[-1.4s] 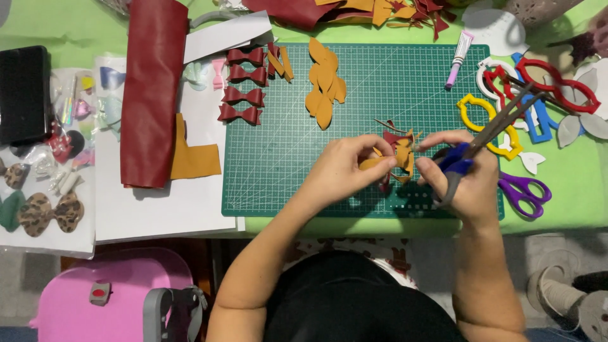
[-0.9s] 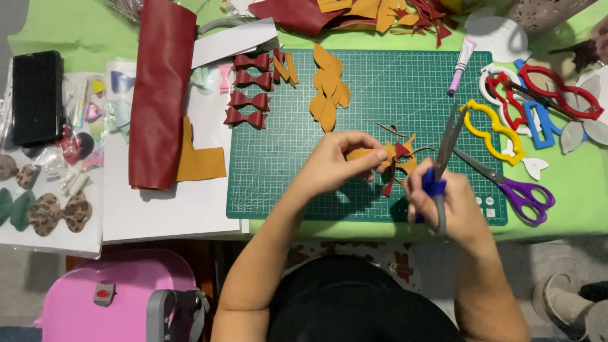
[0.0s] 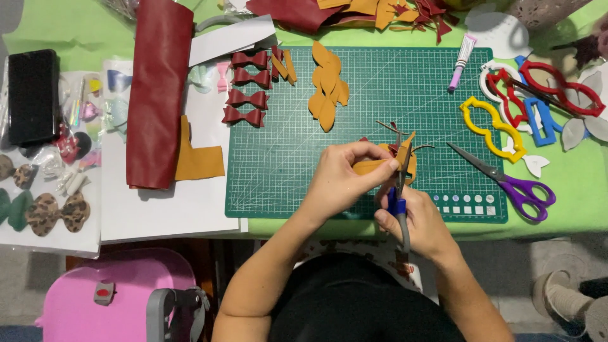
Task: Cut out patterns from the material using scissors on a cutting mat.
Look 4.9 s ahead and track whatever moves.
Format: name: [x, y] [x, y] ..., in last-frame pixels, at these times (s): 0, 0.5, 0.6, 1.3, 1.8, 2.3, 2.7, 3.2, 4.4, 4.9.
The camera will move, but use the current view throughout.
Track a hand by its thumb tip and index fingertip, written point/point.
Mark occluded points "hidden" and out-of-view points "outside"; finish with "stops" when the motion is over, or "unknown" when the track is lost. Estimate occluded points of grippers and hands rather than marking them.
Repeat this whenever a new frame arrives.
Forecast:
blue and gray handled scissors: [400, 190] [402, 192] [402, 192] [410, 183] [407, 179] [407, 191] [420, 210] [412, 200] [408, 191] [408, 192]
mustard leather strip: [374, 166] [374, 167] [374, 167] [390, 158] [398, 136] [402, 139] [393, 132] [397, 139] [402, 145] [399, 147]
left hand: [394, 163]/[394, 159] [395, 165]/[397, 160] [395, 164]/[396, 161] [398, 176]/[385, 142] [403, 152]/[397, 148] [399, 155]/[396, 152] [391, 144]/[387, 154] [392, 153]/[392, 155] [397, 165]/[397, 164] [396, 154]/[396, 154]
right hand: [371, 215]/[382, 211] [376, 211]/[386, 213] [374, 210]/[385, 214] [380, 200]/[390, 205] [375, 192]/[386, 200] [384, 215]/[389, 213] [408, 242]/[410, 238] [390, 231]/[398, 227] [381, 212]/[394, 216] [382, 212]/[392, 215]

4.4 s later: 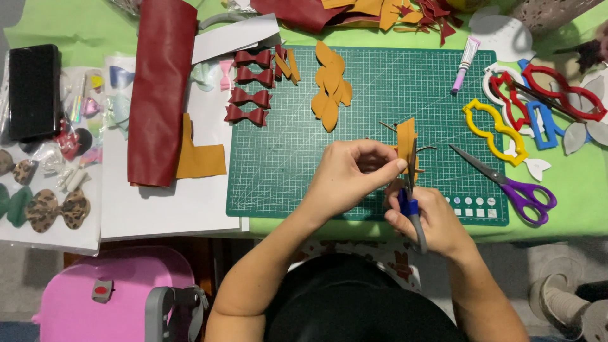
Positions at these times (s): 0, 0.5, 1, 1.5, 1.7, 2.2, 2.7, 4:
blue and gray handled scissors: [410, 192] [410, 194] [411, 191] [411, 192] [412, 192] [411, 191] [410, 191] [433, 169]
mustard leather strip: [406, 146] [403, 148] [406, 153] [405, 153] [404, 155] [405, 160] [404, 165] [398, 162]
left hand: [401, 166]/[401, 165] [400, 155]/[400, 155] [402, 159]/[402, 158] [402, 160]/[401, 159] [402, 153]/[399, 150] [402, 157]/[400, 157] [399, 152]/[400, 150] [393, 154]/[396, 152]
right hand: [383, 213]/[396, 217] [384, 213]/[394, 216] [382, 209]/[394, 210] [384, 208]/[396, 212] [382, 208]/[395, 212] [382, 209]/[395, 214] [383, 206]/[395, 211] [399, 194]/[410, 193]

